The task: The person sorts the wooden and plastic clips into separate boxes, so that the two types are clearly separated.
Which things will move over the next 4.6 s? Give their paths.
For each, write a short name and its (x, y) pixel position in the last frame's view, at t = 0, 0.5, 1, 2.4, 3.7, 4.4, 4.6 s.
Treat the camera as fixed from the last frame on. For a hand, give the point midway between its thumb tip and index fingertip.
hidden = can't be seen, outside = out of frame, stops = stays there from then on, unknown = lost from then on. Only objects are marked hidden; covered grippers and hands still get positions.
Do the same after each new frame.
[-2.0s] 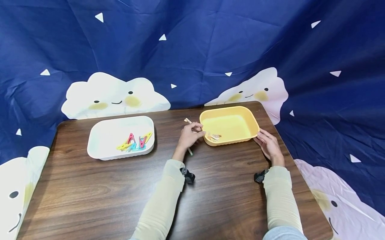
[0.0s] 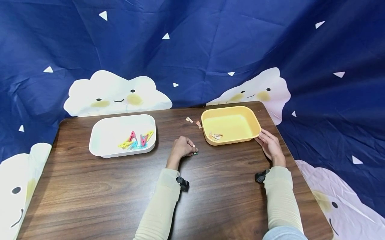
wooden clip with green tip: (196, 150) (196, 146) (197, 140) (203, 129) (211, 129) stops
left hand: (200, 149) (200, 144) (201, 138) (208, 128) (216, 128) stops

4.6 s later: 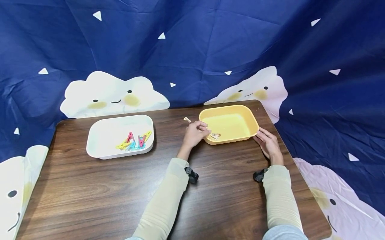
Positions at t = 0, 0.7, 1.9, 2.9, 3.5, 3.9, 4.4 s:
left hand: (213, 129) (203, 125) (193, 121) (192, 117) (192, 120) (191, 118) (189, 118)

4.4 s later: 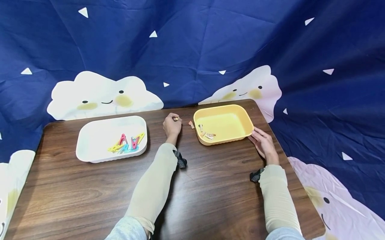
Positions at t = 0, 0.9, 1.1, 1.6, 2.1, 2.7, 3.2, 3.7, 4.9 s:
wooden clip with yellow decoration: (176, 119) (173, 114) (177, 113) (188, 117) (194, 119) (199, 121) (199, 124) (202, 133) (202, 133)
left hand: (183, 118) (182, 112) (185, 113) (195, 115) (200, 119) (206, 120) (204, 122) (204, 123) (198, 121)

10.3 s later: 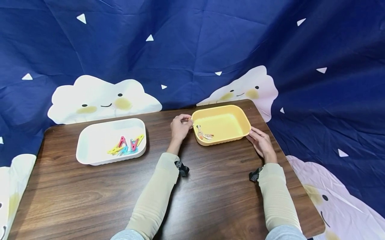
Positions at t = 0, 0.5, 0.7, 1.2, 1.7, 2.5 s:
wooden clip with orange decoration: (190, 120) (195, 120) (196, 121) (195, 124) (203, 132) (203, 132)
left hand: (196, 119) (201, 120) (202, 121) (204, 123) (203, 123) (190, 119)
right hand: (253, 129) (253, 129) (253, 129) (253, 129) (252, 128) (259, 122)

